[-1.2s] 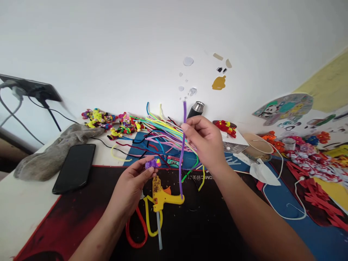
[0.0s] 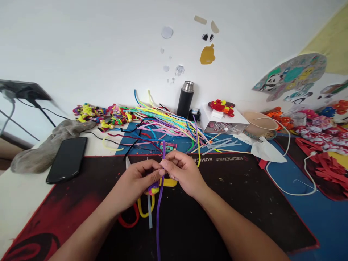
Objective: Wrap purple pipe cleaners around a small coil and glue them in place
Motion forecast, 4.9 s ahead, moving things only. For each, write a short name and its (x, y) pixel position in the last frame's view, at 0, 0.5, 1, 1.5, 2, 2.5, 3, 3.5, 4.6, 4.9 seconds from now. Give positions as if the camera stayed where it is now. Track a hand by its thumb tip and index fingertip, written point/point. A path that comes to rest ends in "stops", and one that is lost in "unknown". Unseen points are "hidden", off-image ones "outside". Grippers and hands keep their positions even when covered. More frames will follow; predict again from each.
small purple and yellow coil: (153, 188) (155, 195) (155, 163) (154, 156) (156, 157) (157, 158) (156, 158) (157, 159) (164, 171) (155, 164)
long purple pipe cleaner: (159, 202) (159, 207) (161, 204) (161, 204) (160, 205) (159, 205) (157, 206) (157, 206) (162, 210) (162, 211)
left hand: (171, 172)/(167, 176) (174, 179)/(165, 185) (156, 155)/(158, 155) (156, 159)/(156, 148) (159, 161)/(157, 150) (160, 163)/(158, 150) (160, 163)/(158, 150) (160, 164)/(158, 155) (167, 169)/(166, 172) (169, 171)/(167, 176)
right hand: (160, 161)/(165, 165) (167, 153)/(170, 159) (172, 149)/(175, 155) (174, 148)/(176, 153) (173, 148)/(176, 154) (171, 150)/(173, 156) (168, 153)/(171, 158) (168, 153)/(170, 158) (163, 157)/(165, 162) (161, 159)/(162, 163)

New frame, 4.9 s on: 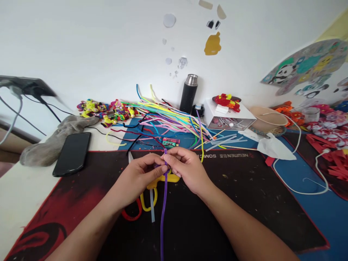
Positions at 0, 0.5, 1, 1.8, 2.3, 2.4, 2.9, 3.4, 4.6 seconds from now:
small purple and yellow coil: (156, 159) (141, 148) (144, 151) (136, 156) (151, 161) (150, 161) (152, 162) stops
long purple pipe cleaner: (164, 206) (149, 183) (150, 192) (134, 192) (155, 197) (152, 197) (154, 199) stops
yellow hot glue gun: (157, 180) (155, 176) (155, 176) (180, 138) (179, 143) (178, 145) (177, 148) stops
left hand: (171, 166)/(169, 172) (139, 143)/(136, 146) (138, 144)/(138, 147) (133, 144)/(133, 148) (154, 151)/(148, 160) (154, 151)/(148, 160) (155, 153)/(150, 161) stops
right hand: (163, 154)/(164, 158) (153, 187)/(157, 168) (160, 184)/(158, 173) (178, 140)/(176, 146) (174, 145)/(169, 155) (171, 148)/(168, 157) (169, 151)/(174, 172) (169, 151)/(175, 170) (170, 150)/(176, 169)

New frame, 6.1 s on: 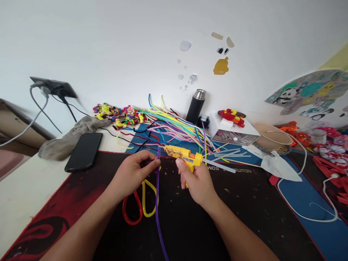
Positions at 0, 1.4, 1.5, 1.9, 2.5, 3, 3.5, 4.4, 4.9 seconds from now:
yellow hot glue gun: (185, 156) (183, 157) (183, 157) (184, 156) (183, 157) (183, 157) (182, 158) (180, 159) (179, 160)
right hand: (176, 159)/(181, 177) (174, 160)/(181, 181) (174, 160)/(181, 180) (175, 159)/(181, 179) (174, 160)/(181, 179) (174, 161)/(182, 181) (173, 161)/(182, 182) (172, 163)/(179, 181) (169, 164)/(172, 176)

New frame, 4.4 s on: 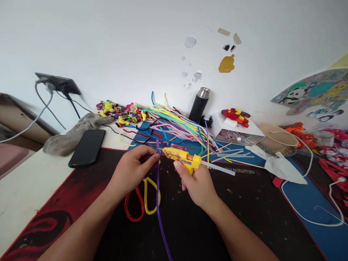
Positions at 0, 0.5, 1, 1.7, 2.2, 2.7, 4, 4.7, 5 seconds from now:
right hand: (174, 162)/(182, 180) (172, 162)/(175, 175) (175, 159)/(176, 171) (178, 159)/(181, 175) (177, 159)/(177, 173) (178, 158)/(175, 168) (177, 159)/(175, 168) (175, 161)/(175, 172) (175, 161)/(173, 170)

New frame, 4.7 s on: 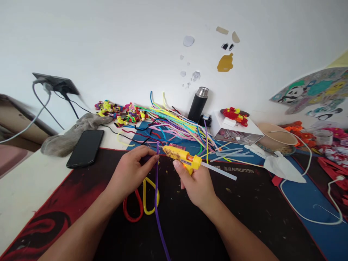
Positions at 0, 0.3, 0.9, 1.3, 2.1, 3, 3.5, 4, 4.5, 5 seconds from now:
small purple and yellow coil: hidden hidden hidden hidden hidden (148, 153) (154, 162) (157, 169) (162, 177) (163, 179)
long purple pipe cleaner: (156, 202) (156, 202) (156, 201) (156, 201) (155, 201) (154, 191) (151, 197) (153, 199) (157, 202) (158, 204)
yellow hot glue gun: (184, 157) (183, 158) (181, 159) (181, 159) (180, 159) (167, 171) (165, 175) (161, 183) stops
left hand: (159, 155)/(158, 160) (159, 155)/(157, 159) (157, 154)/(156, 157) (157, 154)/(156, 157) (157, 153)/(156, 158) (148, 144)/(144, 150) (156, 151)/(151, 156) (161, 158)/(157, 164) (170, 169)/(163, 172) (172, 170)/(164, 175)
right hand: (174, 160)/(174, 172) (173, 161)/(171, 170) (172, 162)/(172, 173) (171, 163)/(171, 173) (171, 163)/(170, 172) (161, 178)/(170, 176) (165, 180)/(168, 176) (165, 171)/(162, 171) (165, 166)/(167, 168) (166, 166)/(168, 170)

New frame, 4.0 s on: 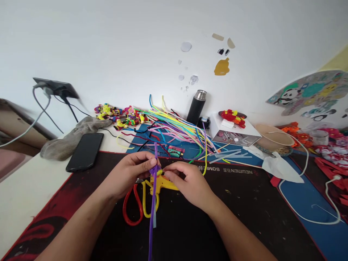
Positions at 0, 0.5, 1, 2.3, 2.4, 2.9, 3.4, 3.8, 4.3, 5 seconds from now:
small purple and yellow coil: (157, 171) (162, 179) (162, 181) (164, 186) (164, 185) (165, 186) (165, 169) (160, 157) (163, 158) (164, 158)
long purple pipe cleaner: (153, 202) (157, 204) (158, 206) (153, 204) (155, 205) (158, 206) (179, 203) (179, 205) (176, 206) (176, 207)
left hand: (160, 160)/(156, 166) (170, 171)/(163, 174) (172, 172)/(163, 177) (173, 169)/(165, 181) (172, 170)/(166, 181) (173, 178)/(167, 180) (167, 163)/(165, 164) (164, 157)/(162, 152) stops
right hand: (165, 173)/(162, 174) (165, 168)/(167, 170) (165, 168)/(167, 172) (168, 168)/(166, 170) (168, 168)/(168, 170) (169, 165)/(171, 171) (176, 159)/(180, 170) (168, 167)/(173, 176) (165, 172)/(170, 181) (164, 173)/(170, 181)

